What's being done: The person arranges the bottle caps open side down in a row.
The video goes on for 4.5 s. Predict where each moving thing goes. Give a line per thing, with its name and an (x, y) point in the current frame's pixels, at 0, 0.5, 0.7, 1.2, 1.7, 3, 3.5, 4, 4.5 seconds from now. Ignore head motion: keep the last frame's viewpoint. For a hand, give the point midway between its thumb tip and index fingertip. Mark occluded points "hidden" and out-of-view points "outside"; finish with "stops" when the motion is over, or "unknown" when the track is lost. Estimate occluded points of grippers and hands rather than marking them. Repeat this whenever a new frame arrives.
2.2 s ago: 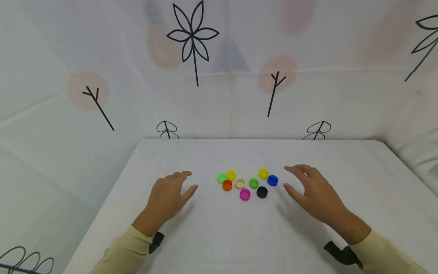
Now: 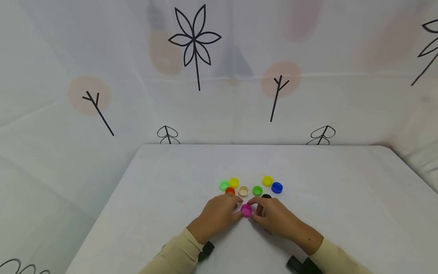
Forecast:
magenta bottle cap: (246, 211) (246, 210) (246, 211) (246, 211) (247, 212) (247, 200) (246, 201) stops
right hand: (254, 215) (254, 214) (254, 214) (254, 215) (254, 215) (252, 203) stops

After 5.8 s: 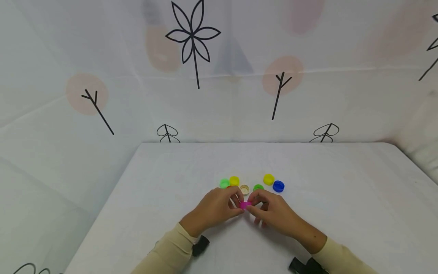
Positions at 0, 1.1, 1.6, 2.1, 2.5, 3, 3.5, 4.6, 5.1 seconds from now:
magenta bottle cap: (245, 205) (243, 203) (237, 203) (216, 207) (209, 210) (211, 214) stops
left hand: (249, 209) (248, 209) (242, 209) (220, 211) (213, 214) (215, 218) (216, 218) (224, 197) (231, 198)
right hand: (252, 207) (249, 207) (243, 207) (222, 211) (216, 214) (219, 217) (219, 216) (241, 195) (239, 195)

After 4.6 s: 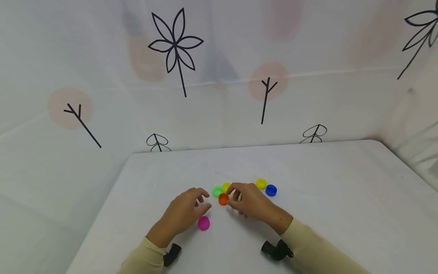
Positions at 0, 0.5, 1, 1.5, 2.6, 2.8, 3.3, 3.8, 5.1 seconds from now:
orange bottle cap: (223, 199) (222, 199) (219, 205) (218, 208) (215, 201) (215, 201) (216, 201) (216, 202) (203, 203)
right hand: (233, 201) (231, 202) (230, 207) (228, 211) (223, 203) (223, 201) (224, 199) (224, 199) (212, 207)

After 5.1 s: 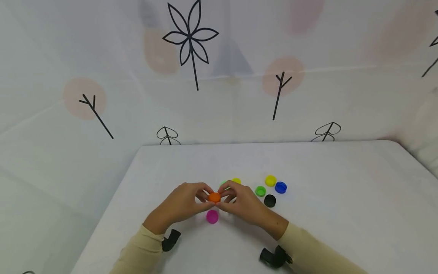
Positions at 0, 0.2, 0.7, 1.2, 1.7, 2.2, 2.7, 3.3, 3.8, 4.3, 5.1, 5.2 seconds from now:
orange bottle cap: (214, 198) (208, 202) (200, 210) (200, 215) stops
left hand: (220, 203) (213, 207) (205, 214) (204, 218) (204, 219) (205, 218) (208, 201) (226, 187) (228, 190) (228, 192) (225, 181) (224, 180)
right hand: (222, 202) (215, 205) (208, 214) (207, 217) (208, 217) (207, 217) (222, 196) (232, 185) (232, 188) (232, 188) (227, 184) (227, 183)

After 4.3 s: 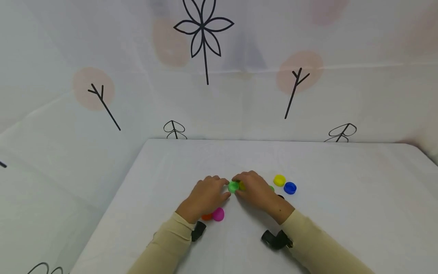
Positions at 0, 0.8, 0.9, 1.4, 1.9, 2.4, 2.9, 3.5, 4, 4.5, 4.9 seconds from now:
light green bottle cap: (233, 186) (230, 180) (230, 179) (230, 175) (231, 174) (230, 173) (231, 172) (231, 174) (233, 174) (235, 186) (234, 194)
left hand: (236, 191) (233, 180) (232, 178) (233, 173) (235, 172) (236, 173) (236, 175) (234, 178) (237, 178) (239, 190) (239, 200)
right hand: (240, 187) (235, 183) (235, 182) (235, 178) (237, 175) (240, 171) (239, 171) (239, 173) (241, 177) (243, 189) (242, 198)

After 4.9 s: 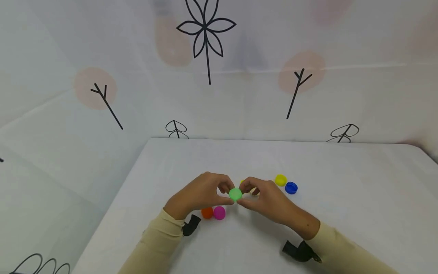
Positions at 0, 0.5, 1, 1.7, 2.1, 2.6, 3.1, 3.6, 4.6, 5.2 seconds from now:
light green bottle cap: (235, 194) (233, 204) (233, 208) (233, 213) stops
yellow bottle cap: (244, 183) (244, 183) (244, 183) (244, 183) (244, 183) (244, 183) (244, 183) (244, 183) (243, 189) (243, 193)
left hand: (240, 200) (237, 210) (236, 214) (235, 217) (234, 218) (234, 217) (234, 218) (236, 208) (245, 193) (246, 195)
right hand: (244, 198) (243, 208) (243, 212) (243, 215) (243, 216) (242, 216) (242, 216) (247, 206) (252, 190) (251, 194)

